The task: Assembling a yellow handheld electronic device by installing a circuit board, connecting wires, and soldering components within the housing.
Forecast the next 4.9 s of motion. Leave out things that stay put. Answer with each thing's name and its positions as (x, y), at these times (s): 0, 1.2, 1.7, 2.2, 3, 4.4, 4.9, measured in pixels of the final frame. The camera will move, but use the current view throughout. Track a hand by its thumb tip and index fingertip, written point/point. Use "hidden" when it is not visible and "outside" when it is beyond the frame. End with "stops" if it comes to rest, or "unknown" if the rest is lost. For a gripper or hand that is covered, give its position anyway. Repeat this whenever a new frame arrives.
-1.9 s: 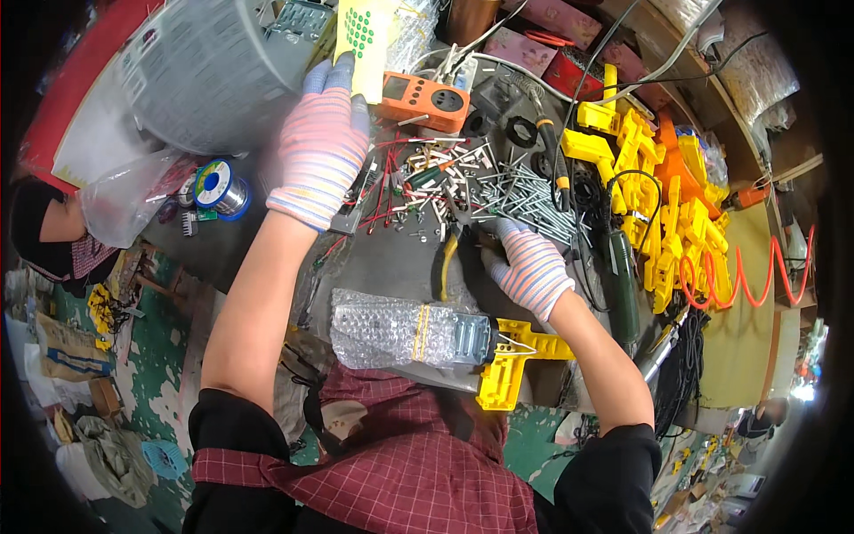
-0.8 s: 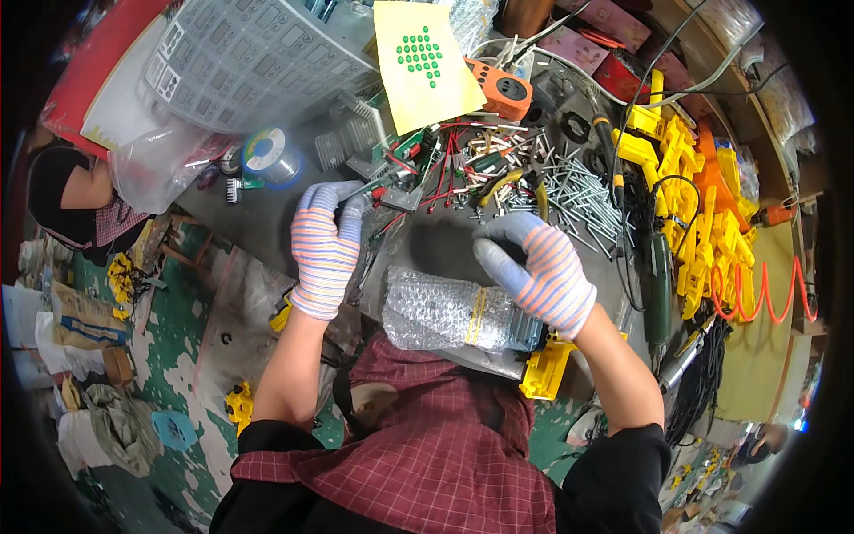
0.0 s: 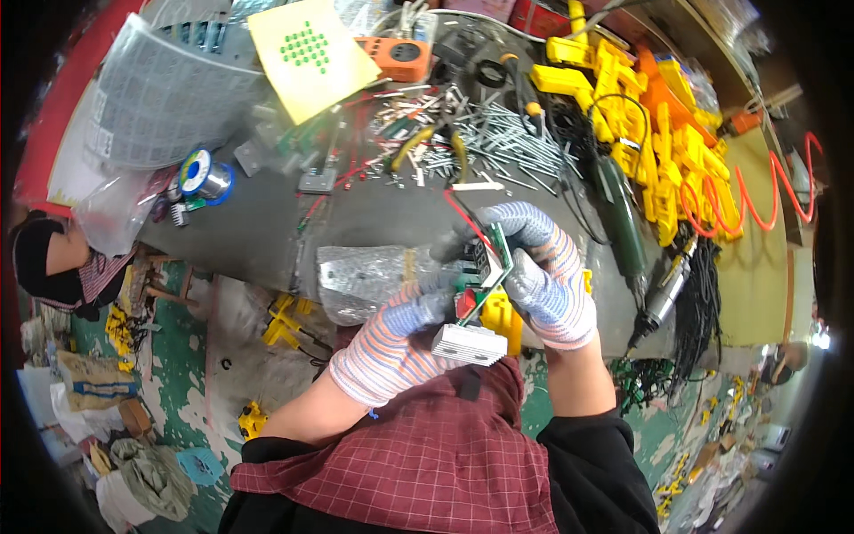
yellow tool housing with bubble-wrapped metal nozzle: (407, 283) (407, 283) (407, 283) (407, 283) (407, 283) (500, 272) (490, 273)
green circuit board with heatsink and wires: (486, 283) (550, 320) (554, 329) (566, 328) (579, 348) (585, 325) (590, 318)
left hand: (433, 302)/(468, 273) (500, 277)/(504, 281) (505, 300)/(507, 292) (501, 316)/(504, 297) (470, 343)/(477, 337) (495, 307)/(493, 290) (477, 313)/(494, 298)
right hand: (507, 270)/(471, 228) (547, 322)/(558, 306) (554, 316)/(558, 303) (541, 328)/(555, 299) (551, 344)/(557, 327) (566, 314)/(574, 300) (560, 319)/(571, 301)

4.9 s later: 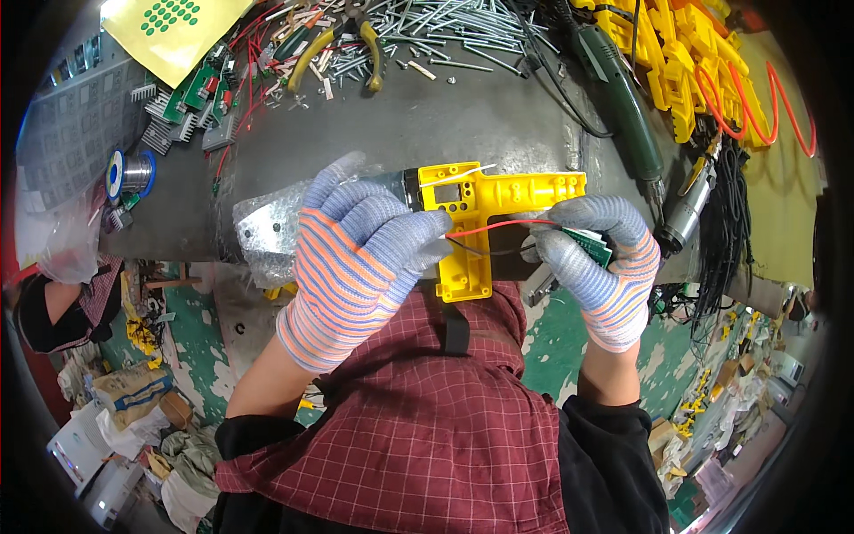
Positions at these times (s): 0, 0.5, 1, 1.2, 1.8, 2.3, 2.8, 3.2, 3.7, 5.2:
yellow tool housing with bubble-wrapped metal nozzle: (430, 192) (430, 192) (423, 202) (416, 199) (311, 203) (325, 249) (314, 258) (303, 256) (327, 188) (390, 188)
green circuit board with heatsink and wires: (584, 247) (561, 276) (587, 278) (574, 277) (509, 274) (512, 266) (514, 257) (515, 254) hidden (449, 175)
left hand: (424, 248)/(436, 227) (415, 238)/(423, 221) (389, 256)/(366, 164) (371, 244)/(362, 160) (295, 233)/(206, 188) (230, 223)/(167, 200) (214, 233)/(141, 208) (190, 223)/(134, 219) (248, 208)/(183, 176) (378, 170)/(374, 145)
right hand: (540, 250)/(554, 221) (511, 267)/(525, 244) (552, 257)/(573, 241) (507, 278)/(517, 260) (452, 394)/(415, 375) (427, 398)/(382, 380) (401, 348)/(363, 321) (388, 298)/(357, 270) (398, 243)/(375, 217) (480, 202)/(473, 161)

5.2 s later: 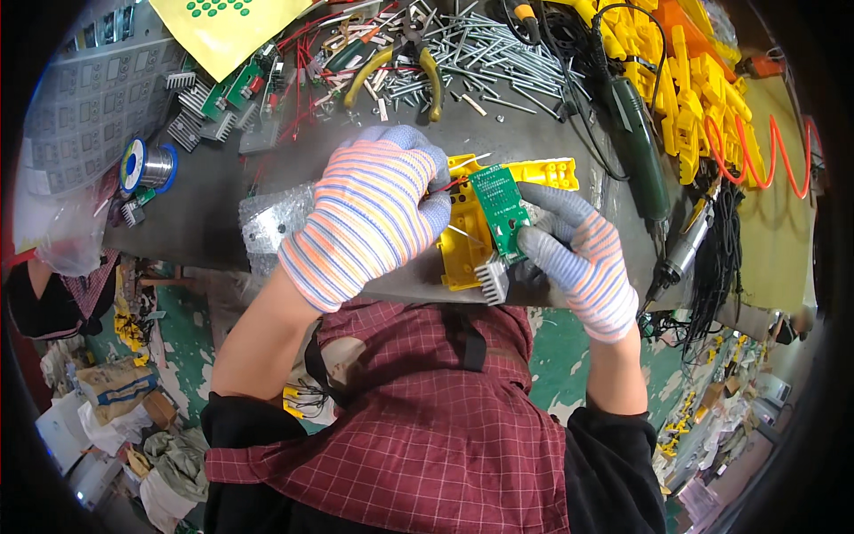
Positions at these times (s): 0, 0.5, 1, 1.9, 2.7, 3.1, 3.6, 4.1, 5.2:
yellow tool housing with bubble-wrapped metal nozzle: (460, 220) (460, 220) (460, 220) (460, 220) (453, 193) (443, 200) (441, 195) (427, 209) (427, 209)
green circuit board with heatsink and wires: (499, 211) (492, 212) (489, 207) (485, 187) (476, 191) stops
black bundled power cord: hidden hidden hidden hidden hidden (761, 220) (773, 224) (623, 193) (425, 0)
left hand: (431, 199)/(428, 174) (433, 172)/(426, 157) (439, 232)/(453, 208) (428, 277)/(445, 267) (367, 282)/(362, 273) (367, 285)/(367, 280) (392, 283)/(388, 281) (535, 309)/(587, 319) (430, 168)/(433, 126)
right hand: (524, 238)/(515, 198) (511, 236)/(502, 198) (515, 231)/(501, 194) (503, 220)/(499, 194) (717, 239)/(733, 232) (761, 213)/(758, 215) (771, 226)/(770, 223) (657, 209)/(628, 199) (448, 126)/(424, 94)

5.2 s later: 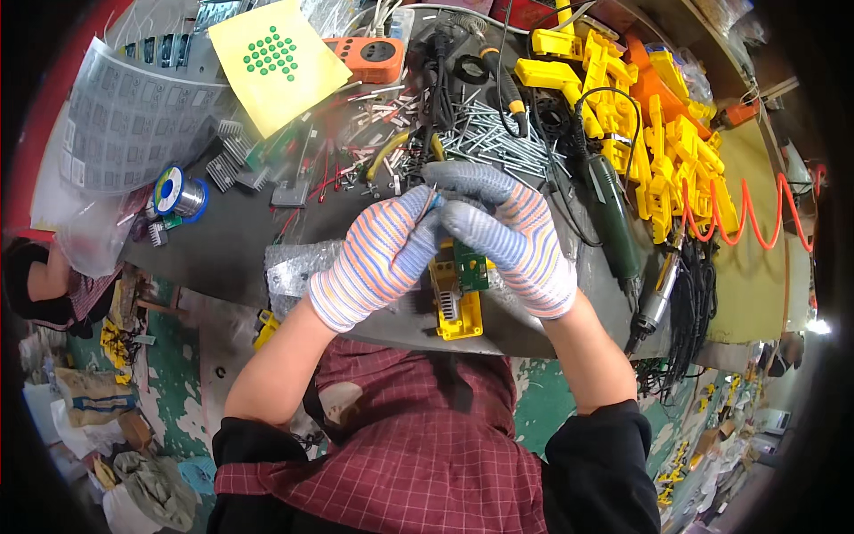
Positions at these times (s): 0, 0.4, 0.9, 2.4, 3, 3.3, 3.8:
black bundled power cord: (440, 100) (437, 105) (435, 102) (423, 134) (421, 154) stops
black and orange soldering iron: (507, 88) (507, 88) (507, 88) (623, 155) (579, 227) stops
left hand: (433, 236)/(438, 203) (408, 213)/(423, 200) (396, 218)/(401, 205) (432, 241)/(439, 231) (434, 238)/(445, 230) (438, 244)/(449, 239) (450, 240)/(463, 233)
right hand: (451, 206)/(434, 178) (454, 191)/(448, 186) (447, 177)/(466, 136) (644, 141)/(629, 137) (606, 207)/(596, 203) (605, 207)/(596, 203) (610, 208)/(601, 210)

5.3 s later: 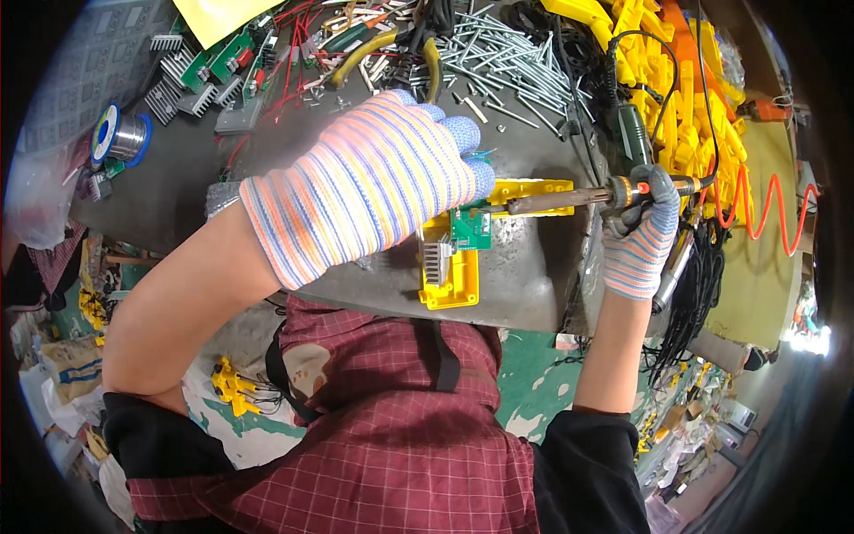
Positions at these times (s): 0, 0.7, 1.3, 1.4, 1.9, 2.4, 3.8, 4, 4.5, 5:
black bundled power cord: (424, 37) (433, 36) (442, 35) (442, 35) (442, 35) (433, 44) (430, 40) stops
black and orange soldering iron: (627, 191) (615, 188) (606, 187) (606, 188) (605, 188) (605, 185) (607, 186) (609, 186) (613, 186) (615, 189)
left hand: (449, 187)/(459, 176) (441, 190)/(455, 173) (433, 189)/(448, 175) (432, 196)/(452, 181) (384, 152)/(382, 114) (446, 200)/(471, 188) (466, 203)/(482, 189) (467, 204)/(483, 191) stops

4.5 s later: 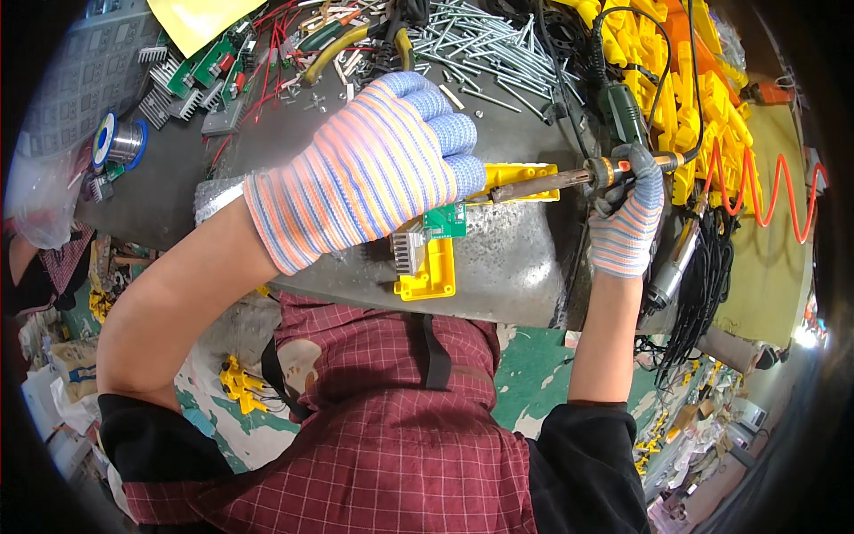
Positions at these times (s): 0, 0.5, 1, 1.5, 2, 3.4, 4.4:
green circuit board with heatsink and wires: (444, 220) (444, 220) (444, 220) (444, 220) (444, 220) (451, 191) (450, 188)
black and orange soldering iron: (607, 171) (609, 174) (607, 173) (621, 204) (612, 202) (609, 191) (598, 194)
left hand: (441, 189)/(459, 177) (444, 191)/(465, 177) (443, 190)/(461, 177) (436, 193)/(453, 177) (446, 192)/(455, 175) (405, 220)/(422, 201) (409, 215)/(429, 197)
right hand: (637, 150)/(623, 148) (640, 148)/(625, 148) (638, 152)/(624, 153) (662, 185)/(648, 178) (648, 182)/(637, 179) (644, 174)/(631, 168) (630, 171)/(621, 170)

